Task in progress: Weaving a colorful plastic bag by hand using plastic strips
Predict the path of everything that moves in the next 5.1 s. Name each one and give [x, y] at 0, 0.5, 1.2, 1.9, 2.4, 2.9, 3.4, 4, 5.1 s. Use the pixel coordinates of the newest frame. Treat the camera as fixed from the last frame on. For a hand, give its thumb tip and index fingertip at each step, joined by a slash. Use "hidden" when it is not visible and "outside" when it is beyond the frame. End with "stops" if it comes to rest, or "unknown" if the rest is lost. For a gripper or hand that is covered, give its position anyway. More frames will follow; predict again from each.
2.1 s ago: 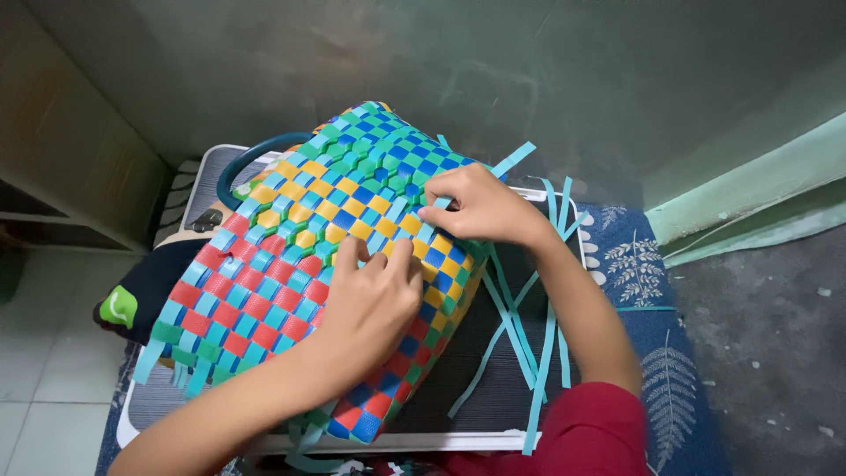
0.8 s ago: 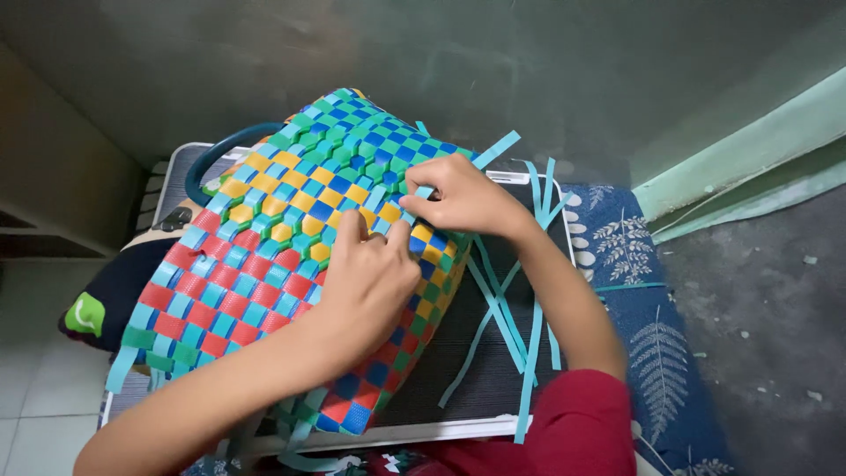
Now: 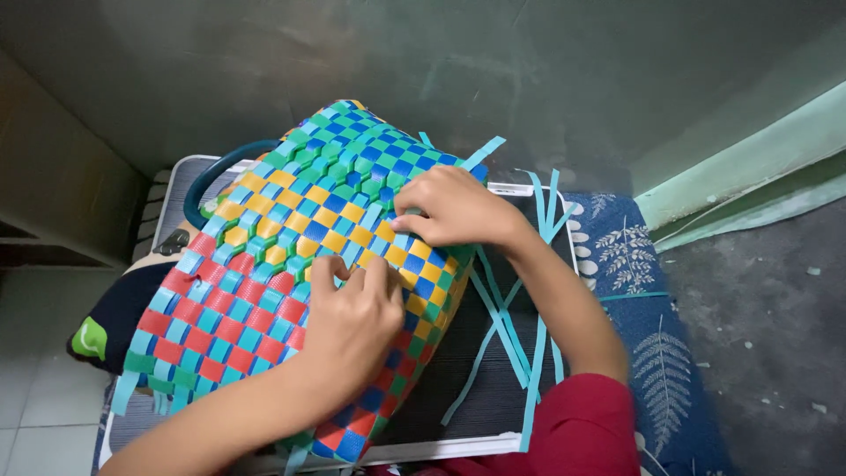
light blue plastic strip: [444, 182] [444, 181] [451, 178] [450, 181] [417, 173] [417, 185] [417, 187] [415, 185] [435, 175]
left hand: [365, 276]/[374, 299] [370, 279]/[379, 304] [386, 265]/[391, 275] [380, 261]/[376, 275] [379, 259]/[375, 275] [384, 263]/[381, 266] [393, 280]/[380, 265] [372, 274]/[375, 279] [375, 276]/[379, 280]
right hand: [395, 224]/[411, 226] [391, 238]/[410, 236] [394, 208]/[407, 220] [390, 207]/[396, 208] [406, 248]/[402, 252] [407, 278]/[402, 280] [407, 276]/[401, 278] [439, 211]/[404, 219] [412, 214]/[426, 210]

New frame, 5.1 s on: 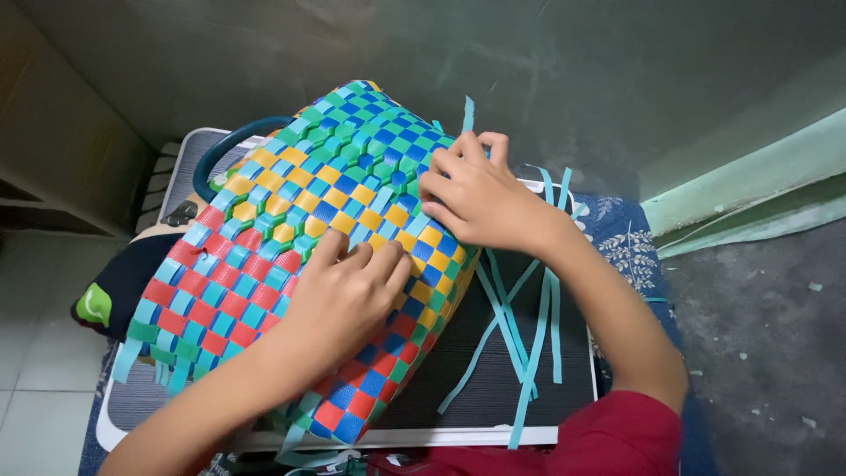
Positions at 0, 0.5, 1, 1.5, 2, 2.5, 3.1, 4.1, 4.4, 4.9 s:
multicolored woven plastic bag: [315, 254] [314, 252] [305, 251] [306, 249] [305, 252] [308, 254] [294, 243] [315, 253] [312, 262] [321, 260]
light blue plastic strip: [449, 165] [446, 171] [461, 154] [464, 155] [461, 157] [466, 164] [459, 168] [572, 214] [545, 221] [458, 202]
left hand: [384, 264]/[387, 268] [387, 253]/[383, 267] [384, 252]/[379, 266] [384, 253]/[386, 257] [389, 251]/[392, 251] [372, 257]/[388, 251] [388, 240]/[393, 249] [402, 242]/[391, 247] [407, 253]/[391, 246] [404, 250]/[390, 252]
right hand: [424, 204]/[438, 201] [413, 196]/[434, 191] [411, 189]/[430, 192] [411, 192]/[430, 192] [409, 188]/[426, 191] [416, 192]/[430, 194] [409, 194]/[424, 195] [528, 200]/[542, 206] [501, 209]/[511, 217] [453, 183]/[460, 193]

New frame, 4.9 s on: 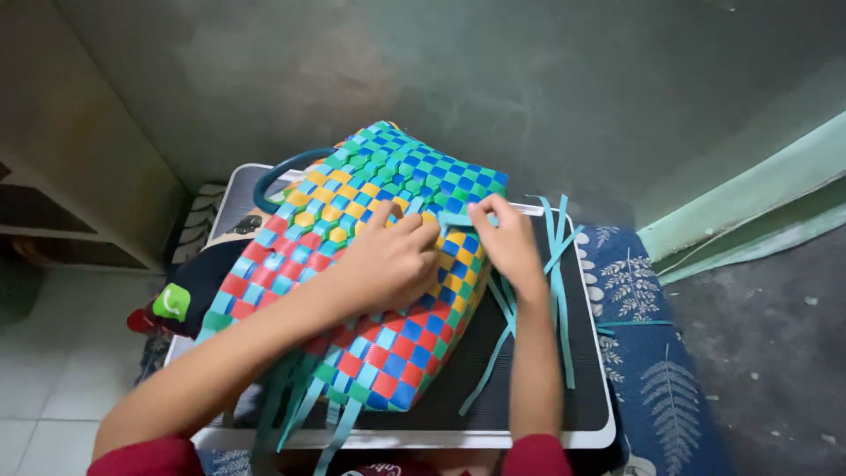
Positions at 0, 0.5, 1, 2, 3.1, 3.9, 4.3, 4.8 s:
light blue plastic strip: [473, 221] [490, 204] [478, 194] [474, 195] [473, 197] stops
left hand: [431, 258]/[419, 261] [437, 268]/[438, 221] [444, 247]/[431, 232] [445, 233]/[442, 208] [430, 234]/[423, 240] [434, 239]/[434, 243] [434, 232]/[439, 238] [438, 224]/[440, 223]
right hand: [467, 208]/[473, 217] [506, 204]/[507, 203] [469, 189]/[484, 176] [470, 186]/[490, 173] [470, 187]/[486, 175] stops

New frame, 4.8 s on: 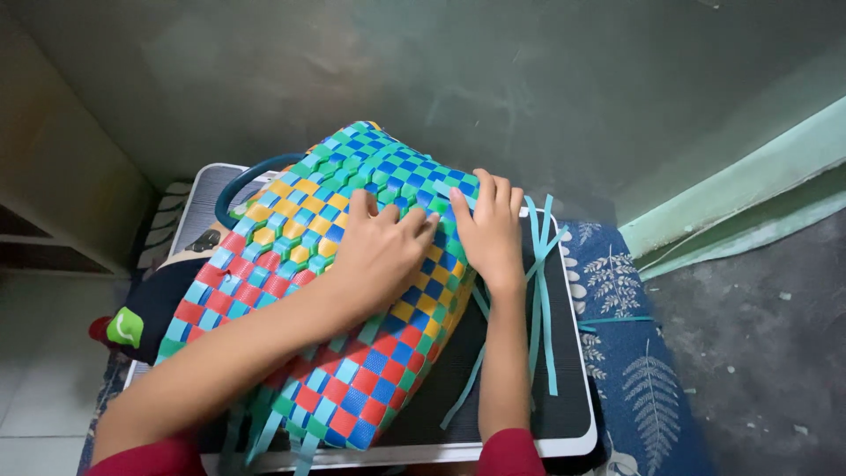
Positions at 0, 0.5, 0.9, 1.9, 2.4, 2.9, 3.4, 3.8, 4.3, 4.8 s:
light blue plastic strip: [456, 196] [454, 194] [455, 194] [457, 190] [458, 188] [463, 184] stops
left hand: [424, 224]/[427, 222] [412, 224]/[397, 242] [411, 230]/[398, 246] [410, 231]/[407, 237] [429, 234]/[409, 240] [415, 225]/[405, 241] [404, 222]/[403, 234] [410, 218]/[398, 229] [413, 215]/[401, 227] [411, 220]/[396, 237]
right hand: [454, 189]/[474, 175] [453, 185]/[471, 174] [452, 186]/[471, 175] [455, 185]/[476, 170] [457, 183]/[476, 169] stops

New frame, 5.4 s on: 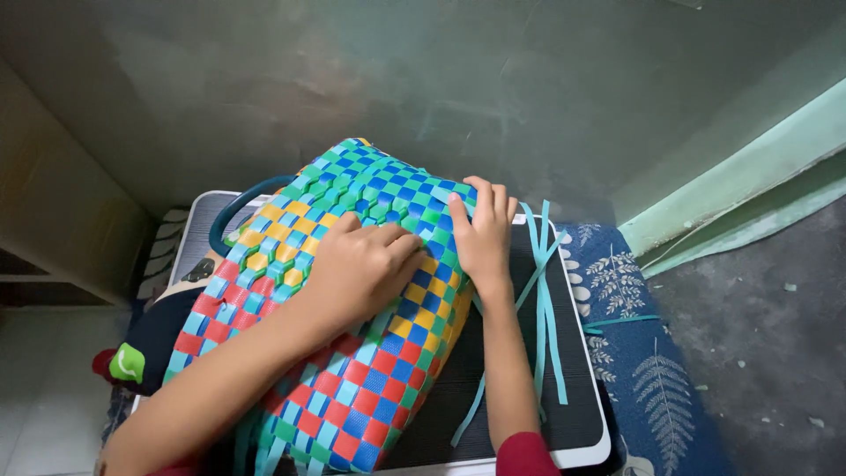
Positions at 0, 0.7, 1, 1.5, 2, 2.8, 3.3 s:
left hand: [419, 244]/[406, 249] [406, 257]/[410, 251] [404, 257]/[404, 252] [357, 427]/[403, 391] [321, 404]/[336, 350] [335, 335]/[333, 302] [298, 278]/[281, 265]

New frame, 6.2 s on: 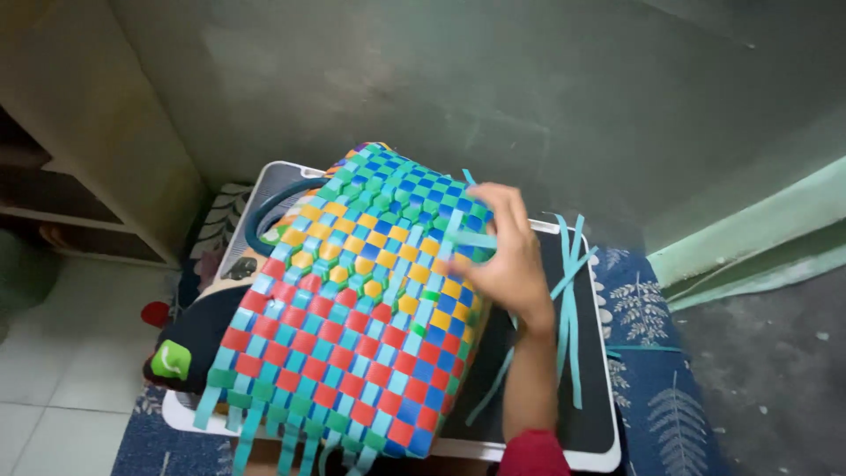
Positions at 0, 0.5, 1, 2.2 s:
light blue plastic strip: [472, 239] [515, 273] [485, 290] outside
right hand: [435, 274]/[468, 194] [508, 233]/[498, 221] [470, 289]/[488, 270] [522, 449]/[509, 444]

